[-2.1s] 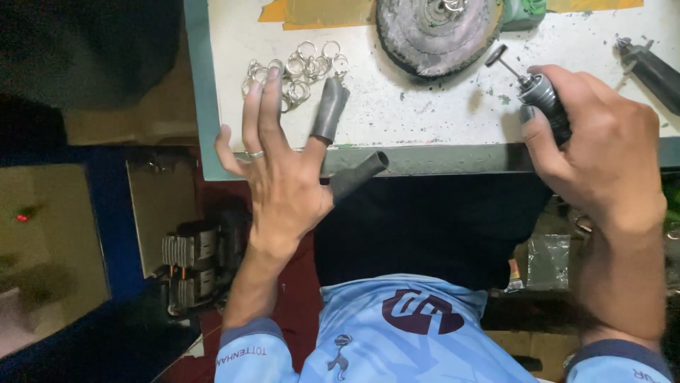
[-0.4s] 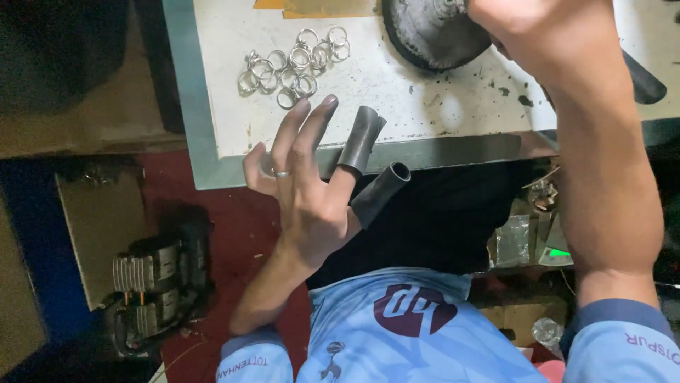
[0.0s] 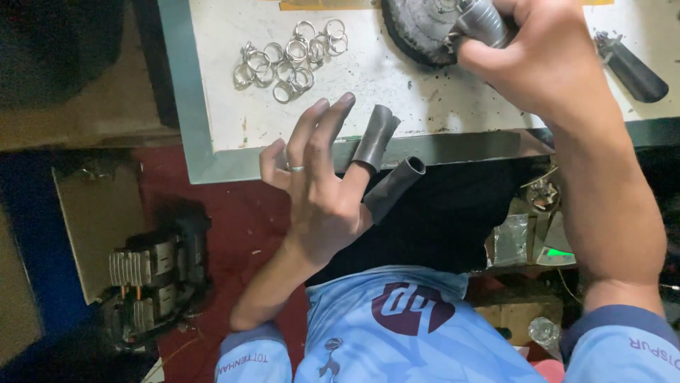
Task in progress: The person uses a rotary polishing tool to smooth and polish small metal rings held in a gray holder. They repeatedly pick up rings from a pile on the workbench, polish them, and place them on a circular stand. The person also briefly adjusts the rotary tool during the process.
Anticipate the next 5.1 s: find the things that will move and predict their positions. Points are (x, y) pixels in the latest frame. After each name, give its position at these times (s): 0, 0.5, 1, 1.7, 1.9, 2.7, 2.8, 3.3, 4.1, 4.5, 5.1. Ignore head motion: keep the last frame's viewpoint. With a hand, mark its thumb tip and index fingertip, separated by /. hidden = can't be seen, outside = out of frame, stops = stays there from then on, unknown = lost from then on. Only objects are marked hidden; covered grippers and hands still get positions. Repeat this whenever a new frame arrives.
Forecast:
rotary polishing tool: (481, 21) (495, 21) (489, 21) (505, 24) (492, 21) (484, 36) (485, 37) (563, 65) (560, 38) (556, 39) (554, 62)
silver metal ring: (452, 43) (453, 41) (452, 46) (459, 51) hidden hidden hidden hidden hidden (446, 59) (443, 61)
left hand: (387, 156)/(374, 124) (428, 169)/(397, 162) (402, 159)/(413, 135) (407, 87)/(423, 68) (426, 75)/(431, 46) (422, 82)/(430, 61) (420, 81)/(425, 66) (427, 76)/(432, 65) (416, 62)/(429, 61) (409, 59)/(422, 66) (435, 56)/(433, 50)
right hand: (472, 49)/(474, 35) (471, 47)/(477, 6) (472, 40)/(462, 2) (467, 44)/(479, 2) (461, 41)/(473, 34) (463, 58)/outside (465, 58)/outside (537, 77)/(571, 39) (551, 42)/(572, 16) (548, 43)/(568, 33) (546, 64)/(557, 42)

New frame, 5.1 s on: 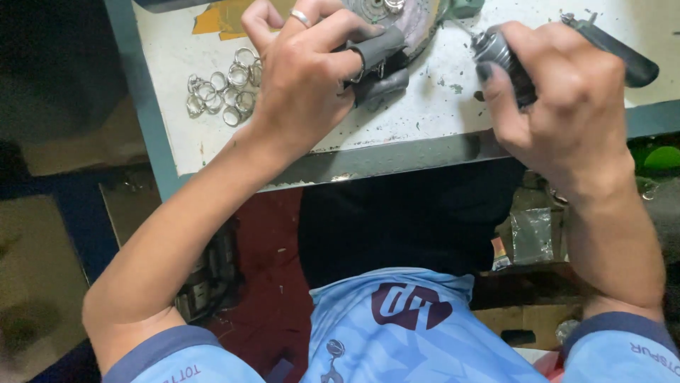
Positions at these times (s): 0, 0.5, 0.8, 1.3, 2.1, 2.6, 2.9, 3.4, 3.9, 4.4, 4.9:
rotary polishing tool: (499, 59) (431, 85) (425, 84) (427, 84) (429, 80) (428, 82) stops
left hand: (374, 65)/(364, 62) (379, 65)/(348, 69) (384, 69)/(354, 71) (349, 65)/(345, 74) (383, 74)/(355, 71) (380, 73)/(352, 72) (372, 71)/(365, 66) (383, 77)/(366, 66) (386, 77)/(365, 65) (382, 74)/(355, 70) (354, 71)/(336, 77)
right hand: (491, 61)/(501, 36) (427, 96)/(446, 73) (426, 96)/(439, 66) (429, 98)/(439, 66) (430, 95)/(442, 64) (432, 97)/(444, 68) (435, 97)/(444, 68) (432, 95)/(442, 66) stops

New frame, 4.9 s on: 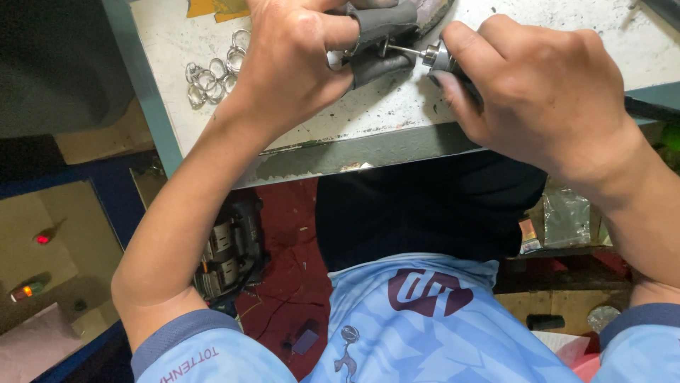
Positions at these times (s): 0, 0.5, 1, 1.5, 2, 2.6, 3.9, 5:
left hand: (360, 48)/(340, 57) (389, 50)/(350, 53) (374, 46)/(340, 59) (354, 44)/(333, 61) (348, 51)/(333, 64) (350, 49)/(331, 66) (394, 49)/(353, 50) (384, 50)/(344, 62)
right hand: (448, 72)/(462, 39) (454, 74)/(465, 43) (455, 73)/(472, 50) (441, 70)/(457, 41) (443, 75)/(458, 41) (448, 74)/(459, 40) (452, 70)/(466, 42) (452, 73)/(466, 36)

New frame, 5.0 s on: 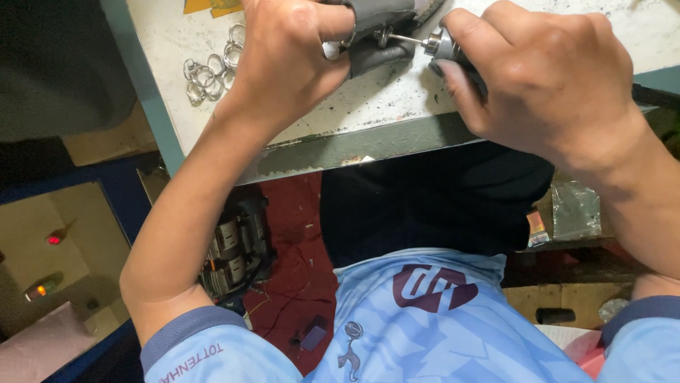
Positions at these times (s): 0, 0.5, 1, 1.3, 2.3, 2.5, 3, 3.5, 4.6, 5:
rotary polishing tool: (446, 46) (441, 46) (443, 46) (444, 47) (444, 49) (462, 45) (500, 54) (498, 52) (460, 53) (444, 50)
left hand: (381, 41)/(340, 55) (399, 52)/(334, 58) (375, 40)/(324, 58) (393, 52)/(347, 53) (390, 45)/(366, 39) (372, 45)/(366, 39) (396, 54)/(349, 36) (343, 40)/(332, 38) (326, 48)/(330, 52) (316, 46)/(326, 50)
right hand: (451, 62)/(464, 24) (449, 61)/(463, 28) (451, 61)/(462, 27) (451, 63)/(462, 25) (449, 63)/(462, 28) (464, 62)/(471, 28) (492, 61)/(500, 24) (489, 61)/(499, 25) (460, 65)/(473, 32) (447, 62)/(469, 38)

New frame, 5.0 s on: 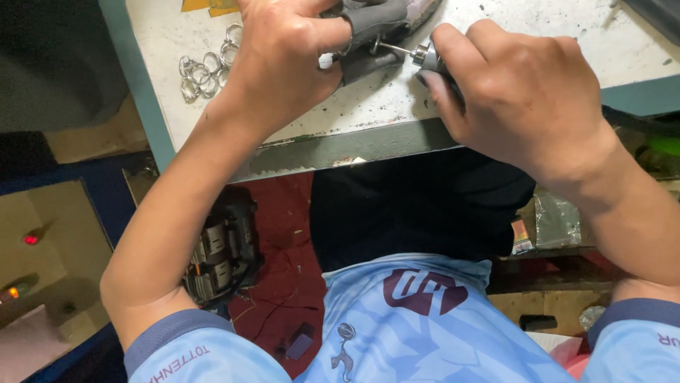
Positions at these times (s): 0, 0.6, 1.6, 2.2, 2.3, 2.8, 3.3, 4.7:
rotary polishing tool: (433, 59) (435, 57) (431, 56) (429, 55) (430, 56) (428, 56) (454, 65) (512, 53)
silver metal ring: (373, 45) (373, 44) (372, 45) (373, 44) (371, 44) (372, 45) (374, 41) (285, 46)
left hand: (311, 50)/(321, 54) (314, 52)/(314, 59) (328, 44)/(317, 57) (323, 46)/(315, 55) (321, 46)/(313, 56) (318, 48)/(311, 56) (313, 47)/(316, 54) (234, 97)/(179, 78)
right hand: (435, 70)/(456, 48) (435, 70)/(453, 43) (432, 70)/(450, 42) (430, 69)/(449, 41) (432, 70)/(449, 38) (428, 69)/(446, 40) (450, 74)/(468, 46) (501, 53)/(509, 23)

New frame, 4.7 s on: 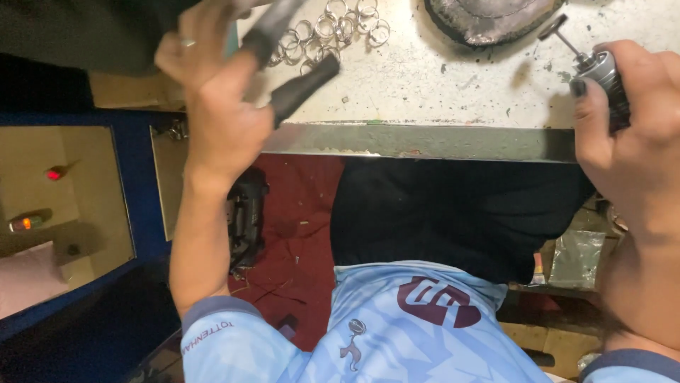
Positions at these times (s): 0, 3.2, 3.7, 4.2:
rotary polishing tool: (602, 81) (522, 128) (518, 133) (518, 133)
left hand: (325, 69)/(277, 39) (544, 149)/(525, 125) (525, 157)/(513, 131) (520, 150)/(511, 123)

